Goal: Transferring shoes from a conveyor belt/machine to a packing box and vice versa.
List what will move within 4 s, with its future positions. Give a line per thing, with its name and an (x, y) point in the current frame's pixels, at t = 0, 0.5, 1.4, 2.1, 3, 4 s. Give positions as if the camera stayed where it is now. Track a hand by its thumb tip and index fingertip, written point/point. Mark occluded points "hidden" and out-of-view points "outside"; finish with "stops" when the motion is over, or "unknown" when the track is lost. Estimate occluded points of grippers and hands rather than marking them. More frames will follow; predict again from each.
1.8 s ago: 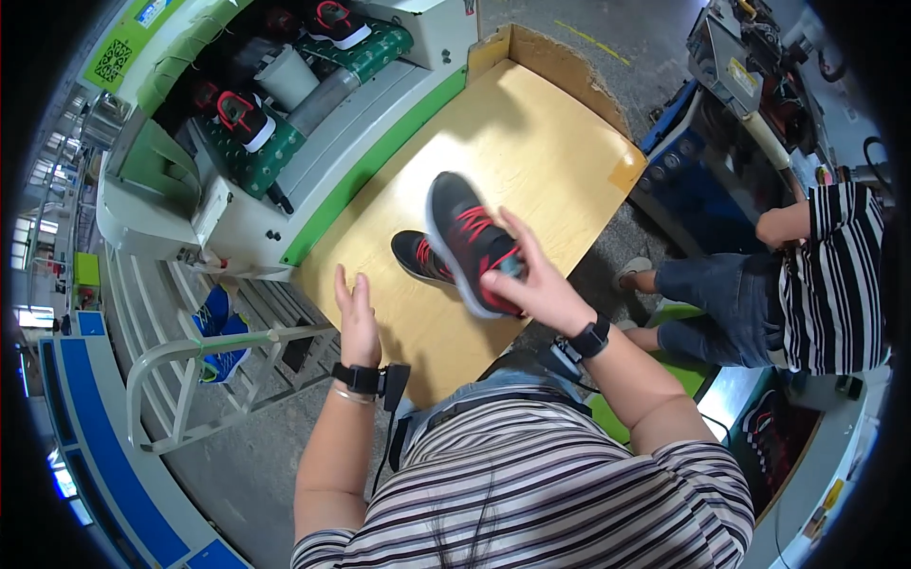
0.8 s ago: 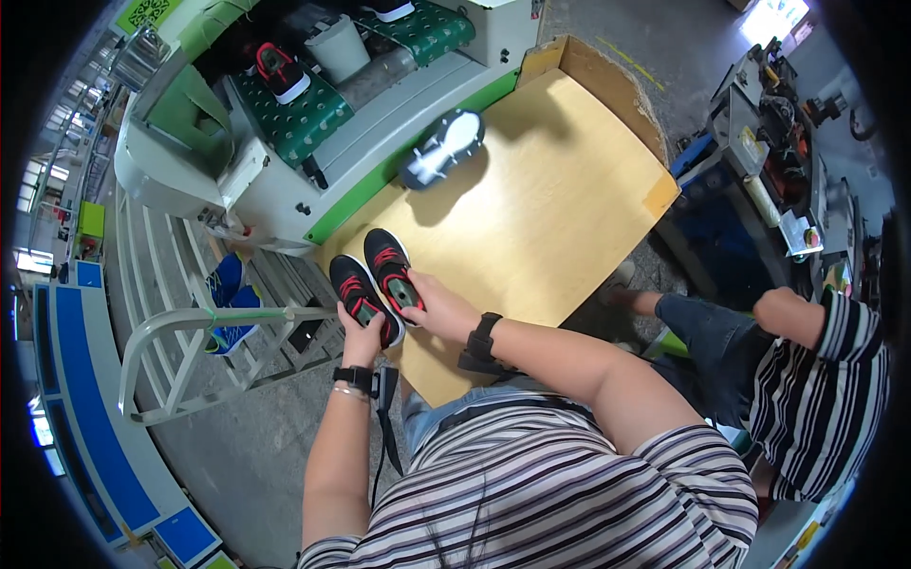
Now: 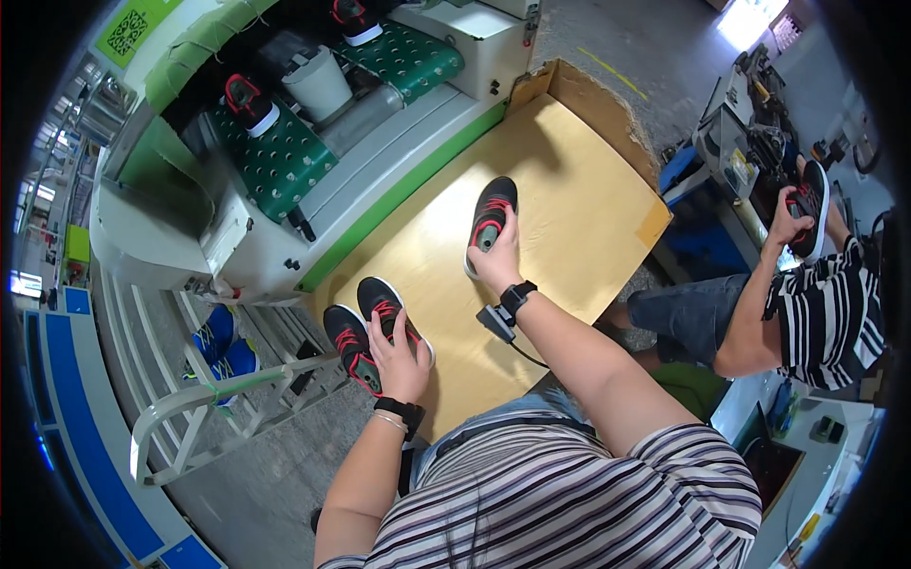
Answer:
black sneaker with red laces: (492, 225) (424, 295) (424, 295) (424, 295) (428, 280) (262, 145)
black sneaker with red laces: hidden hidden hidden (522, 156) (522, 156) (381, 53)
left hand: (421, 344)/(401, 311) (424, 340)/(398, 307) (457, 322)/(435, 289) (448, 321)/(413, 290) (461, 322)/(430, 290) (298, 160)/(249, 151)
right hand: (474, 244)/(510, 206) (459, 363)/(447, 302) unknown

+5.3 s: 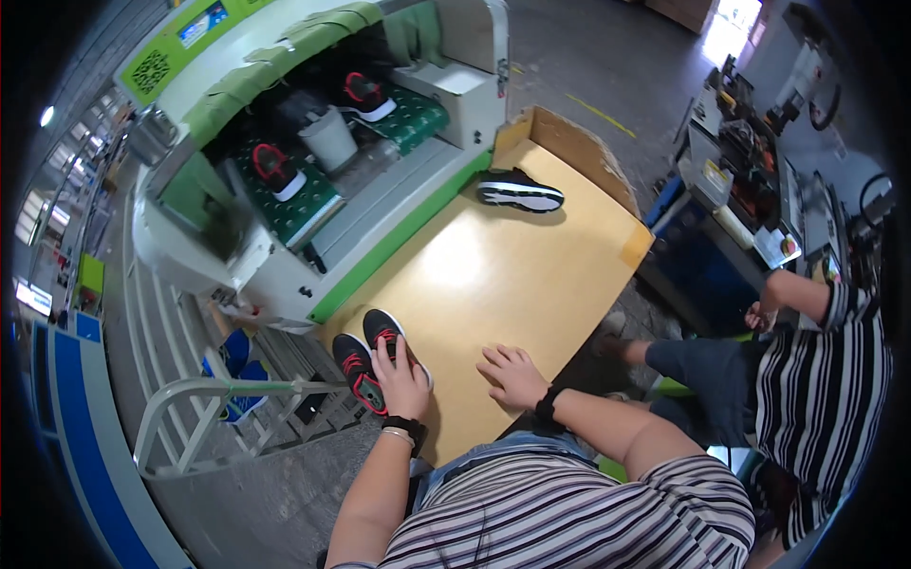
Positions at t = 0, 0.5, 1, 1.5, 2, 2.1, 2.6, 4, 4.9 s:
black sneaker with red laces: (389, 343) (389, 343) (394, 348) (385, 311) (283, 185) (289, 182) (252, 145) stops
black sneaker with red laces: (362, 374) (362, 374) (362, 374) (362, 374) (362, 374) (362, 374) (361, 380) (375, 354) (288, 190)
black sneaker with red laces: (520, 191) (515, 200) (516, 284) (510, 261) (368, 107) (371, 105) (326, 85) stops
black sneaker with red laces: hidden hidden hidden hidden hidden hidden (626, 177) (543, 213) (374, 110)
left hand: (414, 369)/(400, 340) (419, 375)/(400, 346) (429, 381)/(379, 357) (375, 327)/(374, 308) (299, 183)/(256, 187) (305, 199)/(266, 197) (378, 390)/(336, 381) (401, 378)/(352, 366) (361, 282)/(313, 268)
right hand: (493, 387)/(483, 362) (543, 223)/(557, 199) (563, 284)/(558, 262) (502, 275)/(533, 257) (385, 124)/(398, 85) (383, 140)/(398, 98) (499, 399)/(487, 366) (531, 232)/(564, 213) (436, 283)/(444, 242)

